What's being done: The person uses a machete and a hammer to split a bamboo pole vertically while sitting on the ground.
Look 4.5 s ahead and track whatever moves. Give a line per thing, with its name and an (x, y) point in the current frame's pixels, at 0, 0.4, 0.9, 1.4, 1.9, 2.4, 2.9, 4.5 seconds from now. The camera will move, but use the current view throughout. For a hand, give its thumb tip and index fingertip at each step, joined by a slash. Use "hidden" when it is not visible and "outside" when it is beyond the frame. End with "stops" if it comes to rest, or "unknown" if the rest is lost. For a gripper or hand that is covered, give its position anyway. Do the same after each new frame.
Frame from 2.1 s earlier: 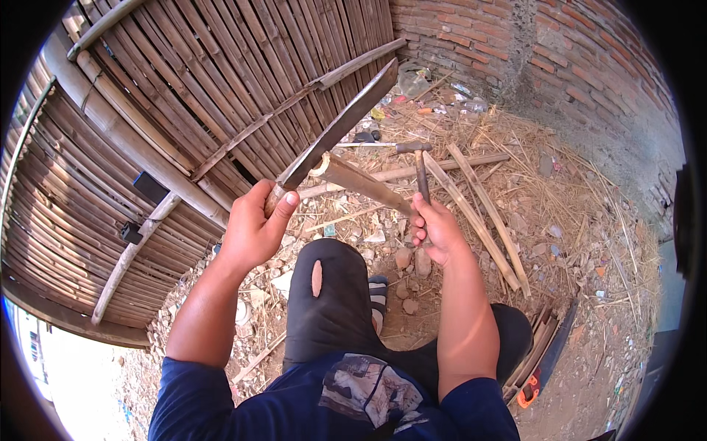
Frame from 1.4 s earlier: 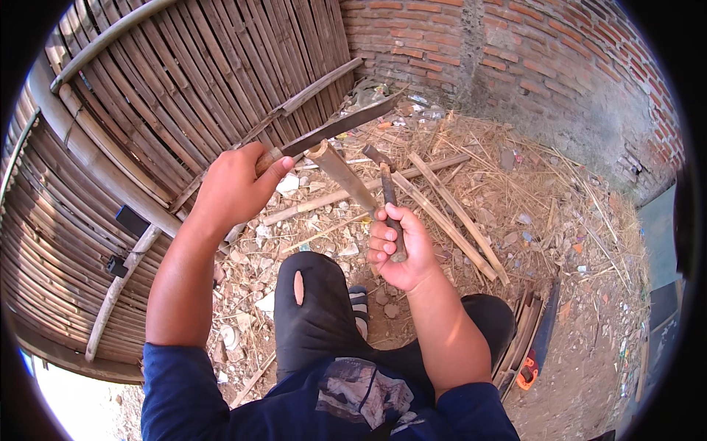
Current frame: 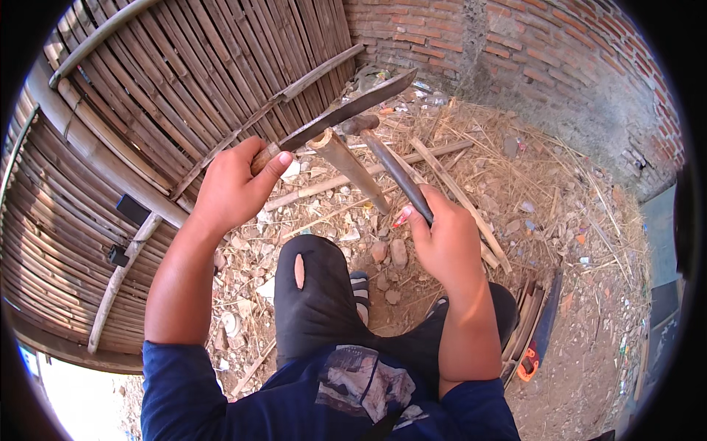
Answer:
machete with wooden handle: (328, 121) (326, 114) (305, 100) (255, 190) (243, 221) (273, 199) (277, 258) hidden
hammer with dark handle: (394, 169) (398, 142) (409, 149) (404, 228) (348, 237) (403, 179) (441, 191) (427, 163)
thick hollow bamboo pole: (353, 169) (353, 168) (348, 244) (348, 244) (335, 276) (377, 181) (424, 177) (407, 157)
left hand: (289, 159)/(260, 166) (291, 156)/(259, 168) (273, 151)/(273, 177) (235, 231)/(238, 247) (226, 260)/(237, 273) (250, 251)/(265, 261) (279, 276)/(271, 287) (330, 409)/(337, 396)
right hand: (409, 209)/(417, 192) (421, 189)/(427, 173) (402, 188)/(408, 195) (390, 268)/(398, 261) (349, 280)/(354, 255) (369, 202)/(391, 191) (409, 193)/(429, 179) (392, 182)/(410, 168)

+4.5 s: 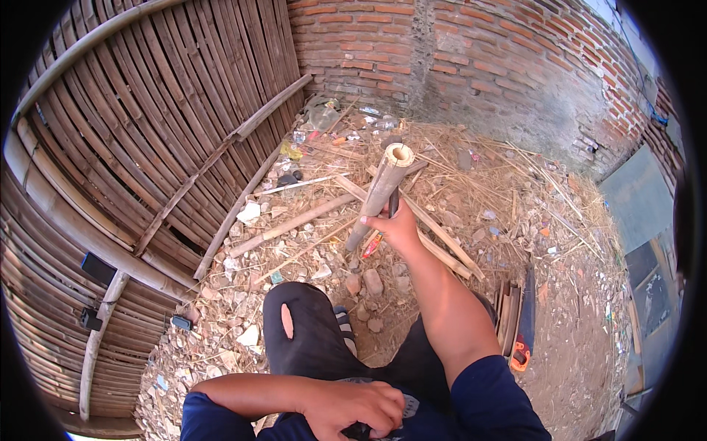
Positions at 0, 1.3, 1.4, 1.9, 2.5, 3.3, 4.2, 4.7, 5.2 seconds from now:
machete with wooden handle: hidden hidden hidden hidden (283, 340) (227, 282) (352, 189) (352, 188) (346, 190)
hammer with dark handle: (394, 195) (375, 184) (384, 192) (381, 195) (383, 181) (381, 210) (383, 187) (381, 186) (375, 190)
thick hollow bamboo pole: (379, 194) (369, 225) (376, 229) (372, 231) (362, 217) (360, 199) (372, 202) (369, 203) (363, 207)
left hand: outside/(370, 435) outside/(110, 426) (167, 401)/(164, 384) (302, 390)/(294, 356) (283, 366)/(268, 360) (228, 317)/(230, 328) (298, 250)/(295, 277) (298, 255)/(289, 245) (281, 254)/(277, 250)
right hand: (363, 219)/(378, 202) (351, 245)/(368, 224) (358, 250)/(375, 228) (358, 250)/(370, 229) (359, 236)/(367, 217) (346, 225)/(367, 211) (352, 228)/(375, 218) (349, 227)/(373, 218) (346, 230)/(369, 219)

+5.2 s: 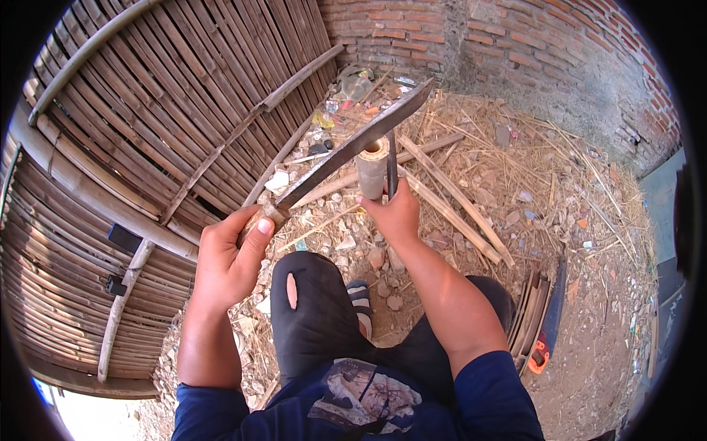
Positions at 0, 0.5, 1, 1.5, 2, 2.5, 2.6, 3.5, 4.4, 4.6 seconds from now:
machete with wooden handle: (342, 155) (336, 154) (317, 157) (297, 154) (292, 163) (287, 154) (283, 149) (278, 157) stops
hammer with dark handle: (392, 159) (404, 156) (564, 108) (476, 76) (441, 94) (418, 121) (441, 89) (409, 96) (415, 76) (391, 115)
thick hollow bamboo pole: (372, 175) (372, 179) (340, 188) (319, 193) (314, 197) (314, 188) (310, 186) (302, 194) stops
left hand: (268, 222)/(269, 218) (271, 218)/(260, 204) (265, 216)/(251, 200) (251, 212)/(241, 202) (251, 220)/(238, 204) (247, 210)/(235, 203) (243, 207)/(232, 205) (242, 209)/(234, 218) (240, 202)/(234, 225) (240, 198)/(236, 218)
right hand: (359, 200)/(386, 190) (373, 197)/(401, 189) (552, 172)/(526, 161) (487, 148)/(490, 115) (450, 154)/(458, 127) (444, 165)/(452, 137) (460, 140)/(466, 109) (430, 141)/(443, 124) (428, 124)/(442, 114) (412, 141)/(427, 131)

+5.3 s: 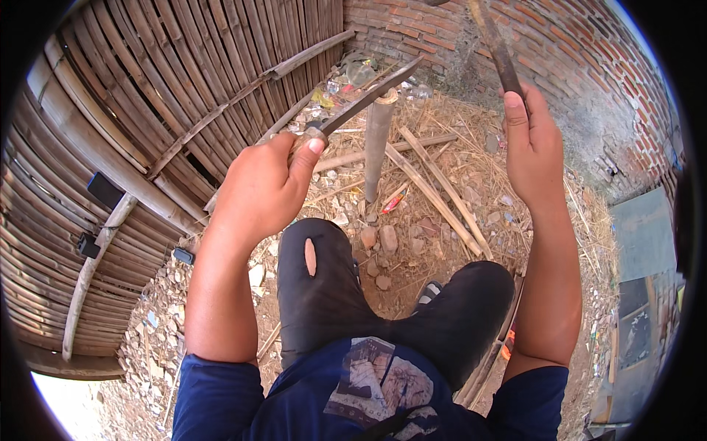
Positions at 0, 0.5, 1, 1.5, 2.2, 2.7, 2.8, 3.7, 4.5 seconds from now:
machete with wooden handle: (357, 107) (357, 104) (371, 94) (379, 98) (371, 96) (366, 97) (364, 98) (353, 94) (340, 94)
hammer with dark handle: (499, 53) (512, 53) (495, 68) (438, 114) (521, 46) (500, 50) (428, 108) (425, 109) (507, 19)
thick hollow bamboo pole: (376, 143) (373, 141) (381, 139) (383, 144) (377, 139) (373, 138) (373, 138) (365, 138) (360, 134)
left hand: (318, 141)/(290, 168) (322, 138)/(294, 165) (341, 124)/(311, 143) (353, 128)/(322, 147) (337, 152)/(309, 146) (336, 154)/(311, 146) (335, 154)/(309, 148) (330, 154)/(307, 148) (302, 152)/(281, 146)
right hand: (502, 98)/(501, 95) (487, 109)/(485, 108) (484, 125)/(486, 124) (459, 138)/(465, 142) (508, 97)/(504, 105) (484, 108)/(485, 112) (460, 128)/(468, 132) (443, 142)/(459, 140) (513, 56)/(511, 57)

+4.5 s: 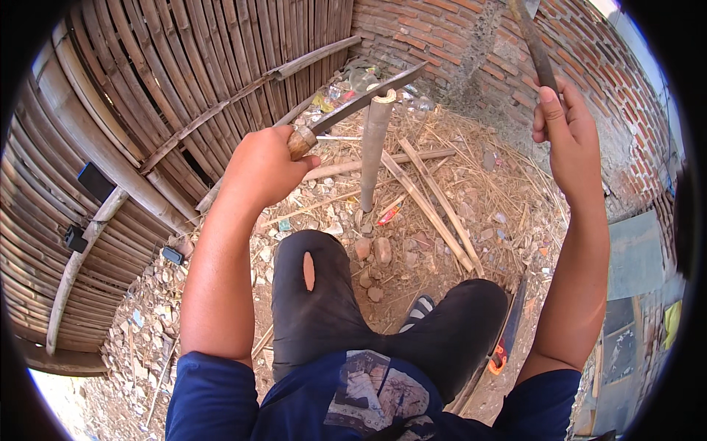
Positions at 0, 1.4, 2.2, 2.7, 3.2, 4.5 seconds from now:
machete with wooden handle: (355, 105) (382, 111) (387, 115) (386, 114) (384, 114) (428, 122)
hammer with dark handle: (536, 50) (522, 66) (479, 101) (508, 85) (513, 70) (586, 108)
thick hollow bamboo pole: (372, 149) (385, 152) (388, 151) (389, 152) (388, 152) (413, 157)
left hand: (311, 163)/(288, 155) (335, 163)/(308, 148) (339, 161)/(311, 147) (340, 160)/(314, 145) (337, 162)/(310, 145) (361, 167)/(362, 157)
right hand: (539, 89)/(533, 87) (533, 101)/(525, 126) (503, 131)/(504, 149) (525, 122)/(521, 143) (529, 104)/(527, 131) (565, 145)/(557, 157)

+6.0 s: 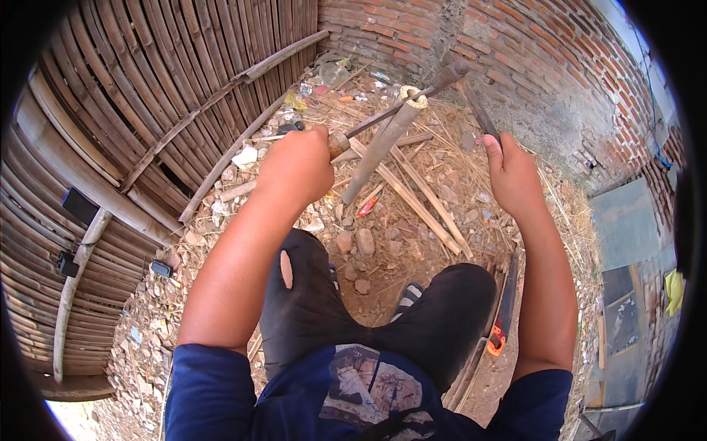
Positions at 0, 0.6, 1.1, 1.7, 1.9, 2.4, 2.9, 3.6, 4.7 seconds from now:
machete with wooden handle: (384, 114) (379, 118) (372, 117) (364, 112) (362, 113) (395, 121) (384, 107) (373, 100) (366, 101)
hammer with dark handle: (478, 109) (491, 87) (514, 54) (521, 108) (568, 84) (543, 90) (481, 138) (536, 97) (564, 96)
thick hollow bamboo pole: (378, 148) (380, 148) (376, 145) (373, 141) (373, 143) (392, 152) (390, 143) (381, 136) (375, 134)
left hand: (312, 163)/(311, 151) (305, 164)/(305, 152) (302, 163)/(300, 151) (310, 150)/(288, 140) (309, 150)/(282, 143) (349, 119)/(311, 133) (329, 90)/(315, 113) (324, 81)/(309, 103) (316, 83)/(300, 107)
right hand: (493, 128)/(501, 146) (511, 116)/(513, 131) (527, 96)/(524, 119) (525, 143)/(510, 140) (567, 138)/(553, 128) (541, 141)/(529, 147) (498, 169)/(499, 172) (533, 146)/(521, 156) (534, 143)/(522, 152)

